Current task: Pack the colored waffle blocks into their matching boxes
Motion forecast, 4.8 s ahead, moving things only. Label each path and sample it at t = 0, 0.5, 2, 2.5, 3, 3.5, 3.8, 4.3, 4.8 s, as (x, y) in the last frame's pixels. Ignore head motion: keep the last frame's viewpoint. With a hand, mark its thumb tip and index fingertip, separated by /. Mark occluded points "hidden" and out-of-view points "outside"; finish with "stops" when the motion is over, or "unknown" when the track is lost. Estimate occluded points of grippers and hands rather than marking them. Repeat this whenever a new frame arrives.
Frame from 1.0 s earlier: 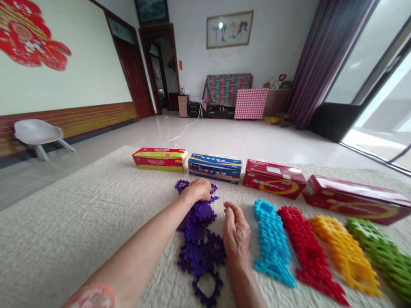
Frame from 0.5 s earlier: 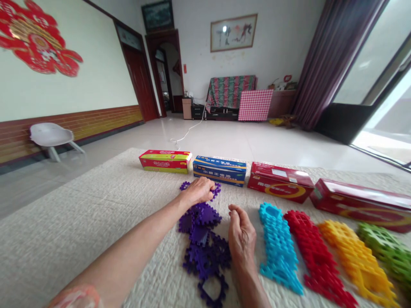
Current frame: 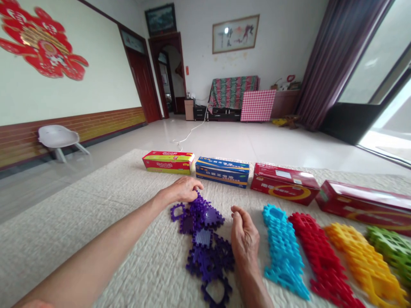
pile of purple waffle blocks: (207, 242) (205, 244) (204, 250) stops
solid purple waffle block: hidden hidden hidden hidden hidden hidden hidden (212, 222) (225, 221)
left hand: (193, 193)/(203, 191) (195, 195)/(199, 194) (188, 209)/(189, 204) (186, 208)/(188, 203) (193, 212)/(191, 203) stops
right hand: (238, 213)/(232, 209) (219, 219)/(219, 207) (214, 220)/(212, 209) (214, 222)/(211, 209) (214, 233)/(209, 213) (215, 246)/(205, 216) (215, 242)/(207, 219) (220, 219)/(217, 217) (230, 217)/(233, 208)

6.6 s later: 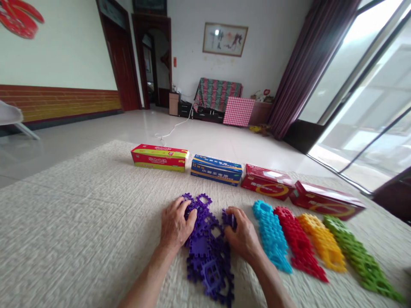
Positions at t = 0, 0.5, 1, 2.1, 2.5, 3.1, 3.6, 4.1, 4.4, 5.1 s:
solid purple waffle block: (229, 219) (230, 204) stops
purple open-frame waffle block: (204, 200) (204, 200) (204, 201) (231, 196) (231, 202) stops
left hand: (193, 209)/(191, 201) (192, 209)/(191, 201) (192, 208)/(191, 201) (192, 208)/(191, 201) (192, 208)/(191, 201) (193, 209)/(193, 202) (192, 207)/(195, 203) (192, 209)/(195, 207) stops
right hand: (231, 226)/(225, 212) (235, 212)/(226, 198) (210, 202)/(199, 199) (234, 200)/(225, 190) (235, 210)/(225, 197) (205, 212)/(202, 207) (210, 211)/(205, 209) (212, 206)/(209, 203) (207, 212)/(205, 199) (206, 214)/(202, 197)

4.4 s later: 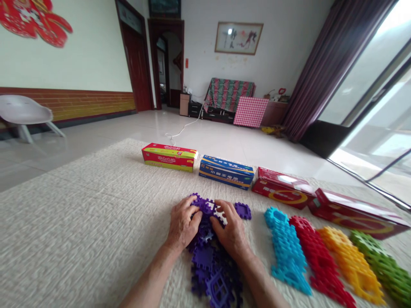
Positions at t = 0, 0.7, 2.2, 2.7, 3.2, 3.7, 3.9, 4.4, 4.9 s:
purple window waffle block: hidden hidden hidden hidden (186, 205) (207, 205) (207, 208) (209, 210) (244, 203)
left hand: (199, 210)/(202, 212) (201, 210)/(205, 212) (192, 203)/(197, 200) (194, 208)/(198, 204) (190, 202)/(193, 200) (200, 207)/(204, 207) (199, 208)/(205, 209) (198, 208)/(205, 205) (186, 199)/(187, 195)
right hand: (216, 217)/(214, 203) (214, 218)/(211, 200) (220, 222)/(209, 212) (215, 220)/(206, 211) (211, 213)/(207, 207) (212, 210)/(213, 203) (212, 214)/(212, 208) (215, 218)/(212, 211) (252, 214)/(243, 201)

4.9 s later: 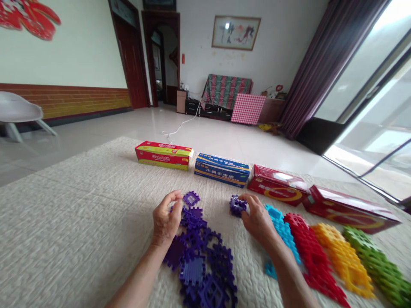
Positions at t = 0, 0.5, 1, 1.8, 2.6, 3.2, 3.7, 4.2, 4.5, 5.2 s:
purple waffle block: hidden hidden hidden (205, 210) (208, 207) (212, 213) (238, 203) stops
left hand: (180, 199)/(180, 194) (179, 200)/(182, 194) (190, 210)/(195, 200) (188, 212)/(198, 208) (182, 210)/(191, 208) (181, 210)/(191, 207) (182, 210)/(191, 208) (182, 210)/(191, 209) (183, 209)/(192, 208) (197, 230)/(200, 218)
right hand: (247, 213)/(238, 199) (235, 212)/(223, 199) (210, 218)/(202, 204) (213, 219)/(203, 215) (214, 209)/(208, 208) (214, 223)/(208, 210) (238, 209)/(234, 197) (233, 205)/(229, 194) (219, 227)/(215, 218) (220, 267)/(222, 239)

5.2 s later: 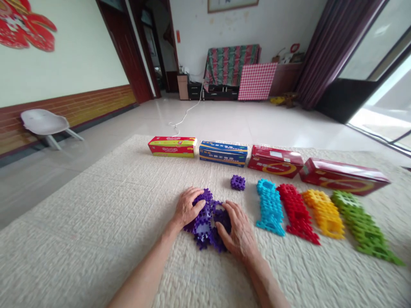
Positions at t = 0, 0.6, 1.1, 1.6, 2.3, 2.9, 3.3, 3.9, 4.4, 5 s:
pile of purple waffle blocks: (209, 222) (213, 224) (213, 226) (215, 228) (214, 231) stops
purple open-frame waffle block: hidden hidden (225, 210) (230, 210) (234, 196) (241, 177) (239, 178) stops
right hand: (220, 222)/(221, 205) (224, 220)/(224, 203) (225, 217)/(228, 204) (235, 211)/(236, 203) (241, 195)/(243, 194) (245, 171)/(247, 171) unknown

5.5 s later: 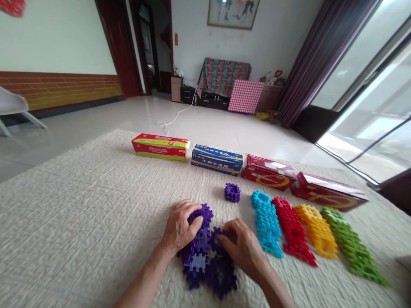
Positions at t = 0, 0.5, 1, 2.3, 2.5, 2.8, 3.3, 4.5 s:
pile of purple waffle blocks: (207, 252) (207, 252) (207, 252) (207, 252) (207, 252) (200, 258) stops
purple window waffle block: (218, 236) (226, 223) (226, 225) (229, 199) stops
solid purple waffle block: hidden hidden hidden (204, 213) (204, 213) (201, 213) (204, 214) (231, 202)
left hand: (200, 216)/(203, 208) (200, 216)/(202, 208) (201, 216)/(203, 208) (199, 215)/(203, 208) (196, 214)/(203, 207) (191, 213)/(200, 205) (186, 204)/(190, 201) (188, 203)/(192, 202)
right hand: (223, 235)/(225, 234) (234, 225)/(235, 218) (234, 235)/(221, 218) (224, 211)/(218, 200) (212, 216)/(211, 208) (208, 219)/(208, 209) (210, 213)/(212, 206) (231, 209)/(229, 194)

